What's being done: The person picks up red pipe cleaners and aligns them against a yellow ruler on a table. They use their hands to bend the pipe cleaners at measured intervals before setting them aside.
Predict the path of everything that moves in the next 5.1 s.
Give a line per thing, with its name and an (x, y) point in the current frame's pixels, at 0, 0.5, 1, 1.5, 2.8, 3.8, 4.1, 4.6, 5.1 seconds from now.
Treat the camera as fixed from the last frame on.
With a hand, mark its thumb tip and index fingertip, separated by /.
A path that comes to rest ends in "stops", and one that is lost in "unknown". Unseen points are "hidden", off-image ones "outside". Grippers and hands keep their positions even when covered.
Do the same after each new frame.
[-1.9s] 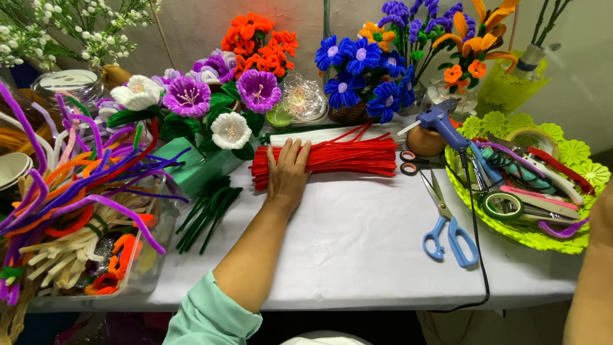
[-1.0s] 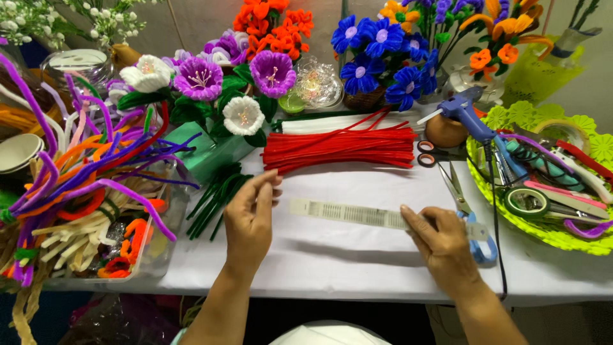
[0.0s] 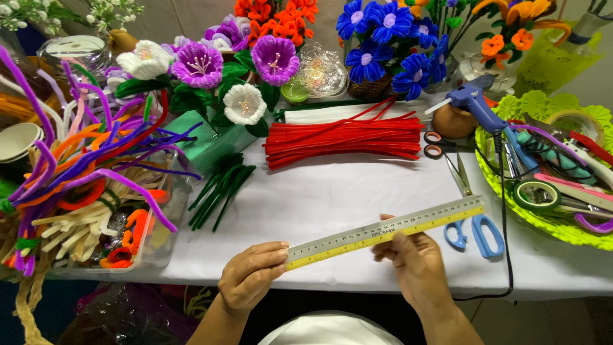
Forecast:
yellow and white ruler: (383, 233) (401, 220) (381, 214) (375, 196) (371, 186) (371, 186) (371, 186) (369, 196) (377, 198)
red pipe cleaner: hidden hidden hidden (336, 119) (380, 144) (380, 200) (380, 216) (418, 166) (358, 193)
left hand: (283, 270)/(284, 265) (275, 236)/(272, 224) (339, 264)/(319, 219) (334, 246)/(315, 207) (342, 128)/(345, 129) (310, 191)/(313, 191) (320, 208)/(317, 205) (318, 244)/(306, 210) (332, 265)/(304, 212)
right hand: (396, 235)/(383, 218) (416, 219)/(412, 229) (400, 230)/(385, 230) (361, 119)/(352, 110) (409, 152)/(409, 150) (401, 208)/(388, 194) (354, 224)/(343, 207) (394, 165)/(392, 153) (324, 196)/(319, 193)

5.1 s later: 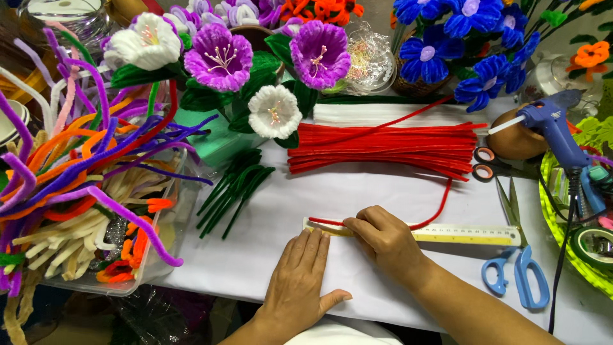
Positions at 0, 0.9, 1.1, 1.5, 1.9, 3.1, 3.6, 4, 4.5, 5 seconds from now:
red pipe cleaner: (395, 228) (393, 228) (393, 228) (397, 229) (397, 227) (398, 226) (400, 227) (399, 225) (414, 212) (429, 189)
left hand: (350, 296)/(326, 236) (353, 303)/(327, 233) (353, 302)/(327, 234) (357, 298)/(330, 225) (363, 293)/(336, 220) (363, 296)/(336, 219) (364, 304)/(336, 223) (361, 294)/(335, 223) (371, 213)/(371, 211) (391, 182)/(388, 181)
right hand: (353, 224)/(348, 220) (350, 224)/(342, 222) (350, 223)/(342, 222) (367, 229)/(362, 222) (395, 230)/(388, 227) (373, 222)/(371, 225) (375, 222)/(372, 224) (376, 220)/(371, 222) (385, 211)/(384, 212) (400, 177)/(397, 181)

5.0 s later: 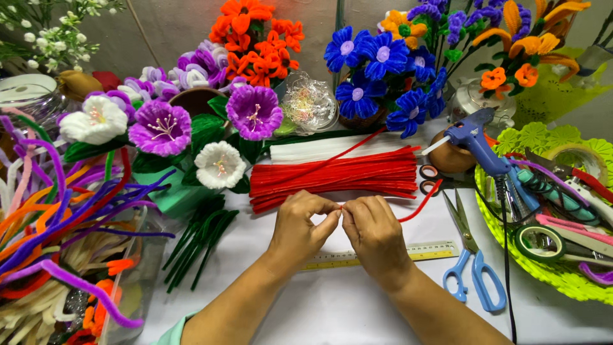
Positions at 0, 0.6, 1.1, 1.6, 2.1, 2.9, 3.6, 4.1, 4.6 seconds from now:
red pipe cleaner: (374, 215) (351, 195) (422, 217) (413, 230) (342, 233) (339, 236) (358, 240) (360, 246) (361, 244)
left hand: (341, 212)/(339, 212) (293, 182)/(294, 184) (344, 220)/(346, 208) (291, 288)/(284, 267) (307, 312)/(284, 270) (318, 318)/(284, 269) (326, 313)/(290, 252) stops
right hand: (347, 207)/(345, 211) (404, 208)/(401, 203) (506, 174)/(505, 173) (343, 219)/(340, 200) (291, 253)/(285, 252) (290, 257)/(279, 257) (310, 259)/(308, 253) (334, 256)/(333, 251) (330, 252)/(331, 252)

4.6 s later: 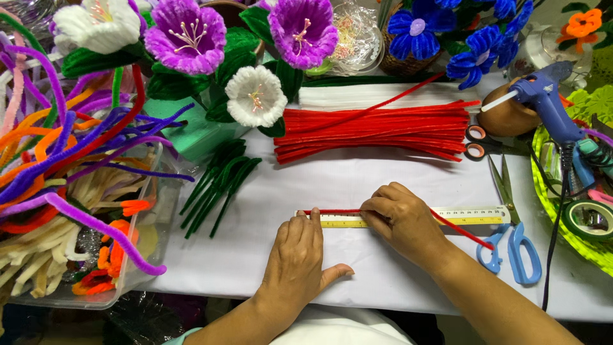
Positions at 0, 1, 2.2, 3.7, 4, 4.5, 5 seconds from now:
red pipe cleaner: (400, 206) (400, 206) (417, 165) (371, 164) stops
red pipe cleaner: (364, 111) (364, 111) (364, 111) (399, 115) (389, 164) (436, 205) (400, 217)
left hand: (353, 272)/(314, 210) (352, 271)/(314, 209) (384, 165)/(383, 165) (353, 130)/(348, 134) (390, 162)/(385, 161) (321, 235)/(320, 228) (360, 293)/(344, 236)
right hand: (362, 212)/(363, 212) (364, 211)/(363, 210) (390, 161)/(387, 161) (411, 150)/(406, 137) (401, 169)/(393, 164) (412, 205)/(407, 197) (378, 218)/(370, 212)

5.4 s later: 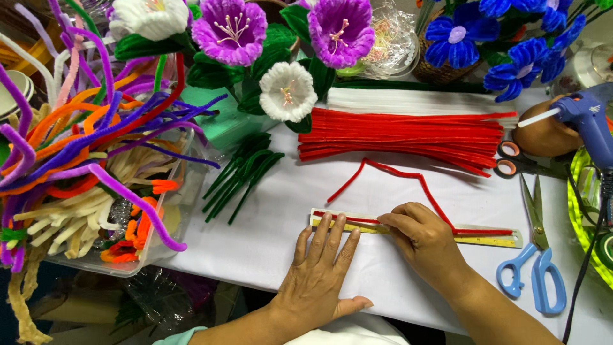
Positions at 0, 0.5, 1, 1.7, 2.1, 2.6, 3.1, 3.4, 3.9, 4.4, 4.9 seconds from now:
left hand: (371, 304)/(358, 230) (372, 308)/(355, 226) (372, 308)/(362, 228) (371, 302)/(354, 228) (371, 302)/(358, 229) (372, 304)/(359, 230) (368, 302)/(352, 223) (375, 297)/(362, 215) (380, 304)/(371, 219) stops
right hand: (387, 224)/(381, 218) (388, 225)/(380, 217) (386, 223)/(379, 218) (381, 229)/(377, 221) (379, 235)/(374, 221) (379, 235)/(374, 223) (396, 230)/(388, 222) (399, 230)/(393, 225) (397, 230)/(394, 228) (385, 227)/(385, 224) (384, 221)/(384, 221)

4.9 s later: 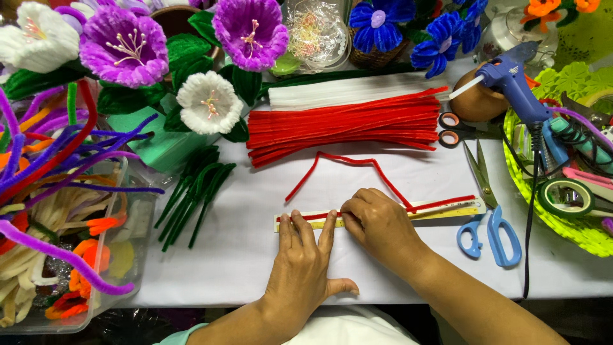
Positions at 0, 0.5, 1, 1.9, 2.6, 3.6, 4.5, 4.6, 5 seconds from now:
red pipe cleaner: (376, 212) (375, 212) (377, 214) (354, 233) (321, 216) stops
left hand: (358, 293)/(335, 210) (359, 293)/(331, 209) (358, 294)/(328, 208) (316, 232)/(312, 230) (269, 224)/(271, 220) (270, 226)/(271, 221) (267, 232)/(275, 221) stops
right hand: (345, 212)/(345, 212) (344, 211)/(345, 212) (347, 207)/(350, 214) (335, 235)/(331, 225) (358, 216)/(351, 212) (358, 213)/(352, 215) (350, 215)/(348, 213) (347, 215)/(345, 213) (341, 211)/(341, 213)

